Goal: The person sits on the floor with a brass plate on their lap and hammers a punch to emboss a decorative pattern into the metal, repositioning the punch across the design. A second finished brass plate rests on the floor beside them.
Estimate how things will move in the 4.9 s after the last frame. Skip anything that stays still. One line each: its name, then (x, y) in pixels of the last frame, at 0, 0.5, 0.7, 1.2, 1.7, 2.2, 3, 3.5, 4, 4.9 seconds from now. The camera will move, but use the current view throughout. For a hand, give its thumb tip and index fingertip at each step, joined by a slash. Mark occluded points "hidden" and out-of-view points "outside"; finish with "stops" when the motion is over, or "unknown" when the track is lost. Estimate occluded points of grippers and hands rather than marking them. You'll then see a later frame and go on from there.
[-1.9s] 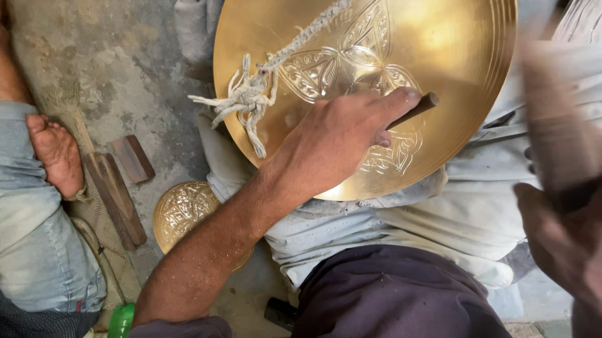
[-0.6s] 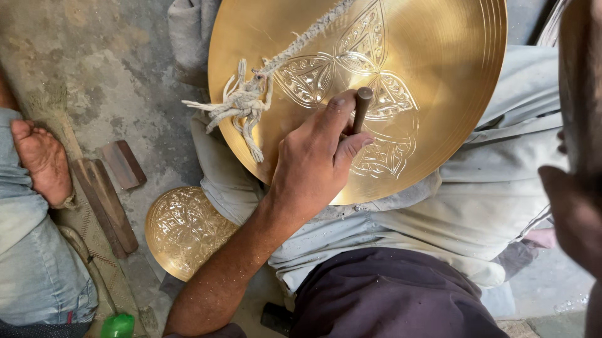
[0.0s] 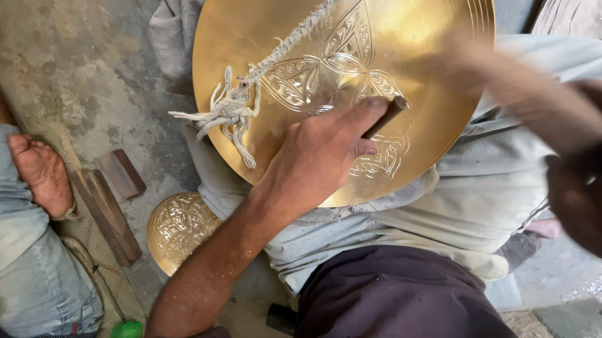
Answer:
metal engraving punch: (384, 119) (413, 154) (402, 136) (386, 111) (383, 122) (313, 126) (386, 120) (410, 138) (338, 126) (333, 59)
wooden mallet stick: (536, 103) (479, 172) (491, 159) (533, 176) (496, 119) (406, 45) (554, 77) (556, 138) (431, 84) outside
left hand: (372, 144)/(385, 105) (382, 148)/(409, 137) (374, 140)/(405, 117) (375, 138)/(390, 109) (366, 147)/(374, 109) (340, 139)/(314, 123) (379, 146)/(387, 103) (381, 139)/(407, 127) (350, 143)/(332, 116) (363, 73)/(329, 57)
right hand: (568, 142)/(543, 96) (466, 212)/(516, 188) (495, 210)/(526, 186) (483, 220)/(507, 211) (517, 160)/(535, 133) (500, 98)/(518, 58) (527, 172)/(552, 139) (517, 186)/(545, 153) (545, 97)/(496, 44) outside

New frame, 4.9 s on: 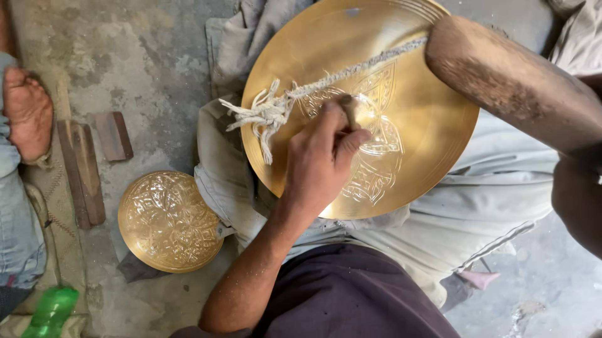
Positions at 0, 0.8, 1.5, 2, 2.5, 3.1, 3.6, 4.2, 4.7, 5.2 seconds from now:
metal engraving punch: (351, 115) (365, 105) (388, 108) (391, 116) (380, 108) (389, 112) (367, 109) (331, 148) (323, 136) (376, 121)
wooden mallet stick: (527, 92) (472, 50) (540, 25) (485, 96) (546, 66) (488, 86) (501, 30) (388, 106) (440, 127) (521, 92)
left hand: (368, 130)/(348, 112) (381, 120)/(362, 105) (387, 126)/(385, 98) (384, 132)/(389, 100) (385, 128)/(379, 96) (374, 125)/(383, 97) (369, 128)/(361, 101) (350, 142)/(335, 143) (344, 141)/(325, 127) (376, 140)/(376, 107)
right hand: (555, 146)/(548, 114) (547, 50)/(532, 4) (551, 78)/(521, 55) (539, 111)/(530, 93) (552, 126)/(555, 114) (539, 105)/(525, 83) (525, 71)/(519, 51) (468, 85)/(441, 68) (520, 127)/(493, 85) (545, 159)/(545, 131)

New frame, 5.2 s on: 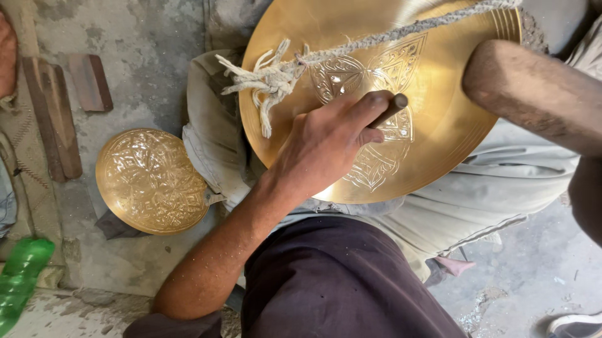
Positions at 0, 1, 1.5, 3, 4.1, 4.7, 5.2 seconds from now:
metal engraving punch: (387, 113) (351, 115) hidden (395, 124) (422, 159) (383, 105) (368, 127)
wooden mallet stick: (541, 96) (465, 68) (370, 136) (489, 128) (506, 220) (546, 149) (488, 133)
left hand: (383, 133)/(390, 97) (365, 130)/(349, 111) (343, 156)/(328, 151) (385, 139)/(394, 114) (396, 155)/(426, 143) (392, 129)/(378, 102) (383, 137)/(373, 115)
right hand: (549, 171)/(556, 142) (494, 120)/(492, 88) (450, 128)/(439, 95) (514, 170)/(532, 143) (484, 235)/(515, 236) (540, 189)/(584, 165) (564, 167)/(569, 121)

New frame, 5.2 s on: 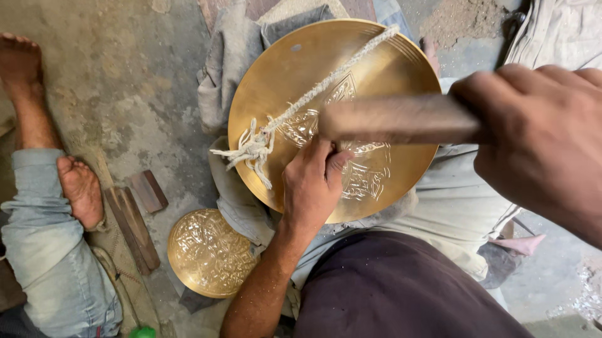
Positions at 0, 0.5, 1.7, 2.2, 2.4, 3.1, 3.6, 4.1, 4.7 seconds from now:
metal engraving punch: (337, 147) (320, 150) (316, 173) (357, 144) (356, 143) (328, 143) (339, 145) (316, 154) hidden
wooden mallet stick: (414, 120) (416, 109) (289, 138) (420, 117) (428, 120) (420, 123) (429, 108) (378, 93) (312, 166)
left hand: (351, 150)/(337, 138) (340, 158)/(324, 142) (334, 168)/(320, 176) (353, 157)/(350, 137) (356, 159)/(352, 137) (341, 154)/(324, 133) (347, 157)/(334, 134) (332, 161)/(315, 150) (326, 173)/(313, 176)
right hand: (480, 122)/(461, 90) (489, 118)/(474, 89) (400, 122)/(359, 106) (463, 113)/(448, 99) (479, 120)/(470, 109) (497, 130)/(466, 103) (501, 114)/(478, 94) (443, 112)/(406, 86) (403, 138)/(359, 115)

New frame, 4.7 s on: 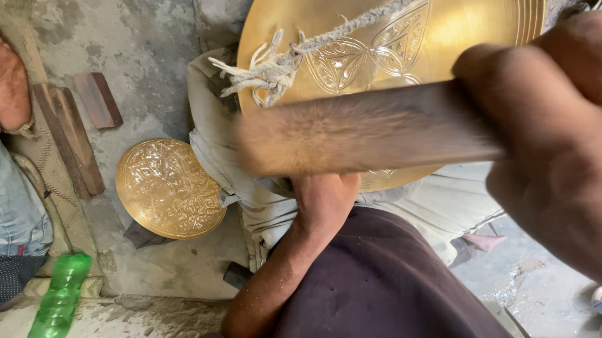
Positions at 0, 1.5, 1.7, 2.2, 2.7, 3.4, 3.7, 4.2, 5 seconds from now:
metal engraving punch: hidden (322, 132) (341, 128) (391, 118) (220, 118) (182, 117) (131, 139) (138, 179) (138, 204)
wooden mallet stick: (381, 129) (453, 85) (403, 107) (523, 117) (499, 210) (438, 282) (432, 276) (462, 285) outside
large brass plate: (388, 58) (388, 58) (388, 58) (388, 58) (388, 58) (329, 96) (337, 78) stops
left hand: (354, 138)/(336, 137) (356, 133)/(332, 136) (351, 140)/(329, 131) (384, 137)/(385, 112) (267, 132)/(246, 109) (204, 114)/(190, 92) (167, 149)/(153, 130) (171, 181)/(157, 166) (174, 203)/(159, 190)
right hand: (514, 121)/(473, 68) (534, 86)/(525, 53) (503, 101)/(470, 45) (575, 150)/(562, 108) (464, 220)/(492, 205) (479, 131)/(480, 111) (434, 204)/(462, 187) (461, 268)/(488, 230) (503, 151)/(553, 125)

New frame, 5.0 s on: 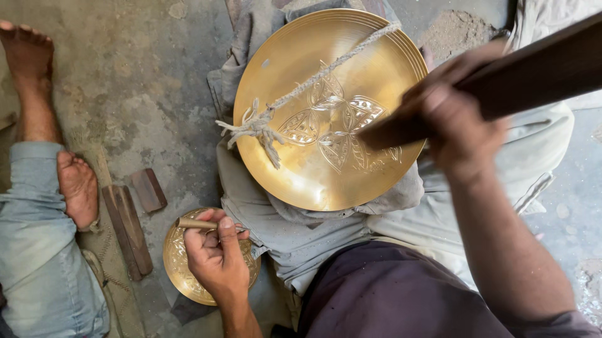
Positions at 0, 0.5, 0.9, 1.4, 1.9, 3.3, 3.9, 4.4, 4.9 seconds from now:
metal engraving punch: (200, 224) (340, 116) (370, 102) (399, 113) (397, 116) (413, 141) (363, 98) (317, 146) hidden
wooden mallet stick: (489, 92) (548, 183) (542, 46) (496, 100) (486, 123) (475, 170) (486, 176) (438, 81) (327, 64)
left hand: (226, 220)/(214, 214) (357, 132)/(345, 114) (382, 118)/(368, 94) (387, 125)/(401, 104) (391, 126)/(401, 103) (386, 139)/(413, 134) (378, 115)/(368, 98) (339, 138)/(326, 142) (340, 150)/(337, 157)
right hand: (430, 97)/(453, 74) outside/(582, 113) (496, 118)/(540, 89) (508, 150)/(512, 115) (494, 157)/(491, 125) (469, 207)/(480, 185) (471, 216)/(496, 186) (518, 95)/(492, 54) (400, 75)/(359, 42)

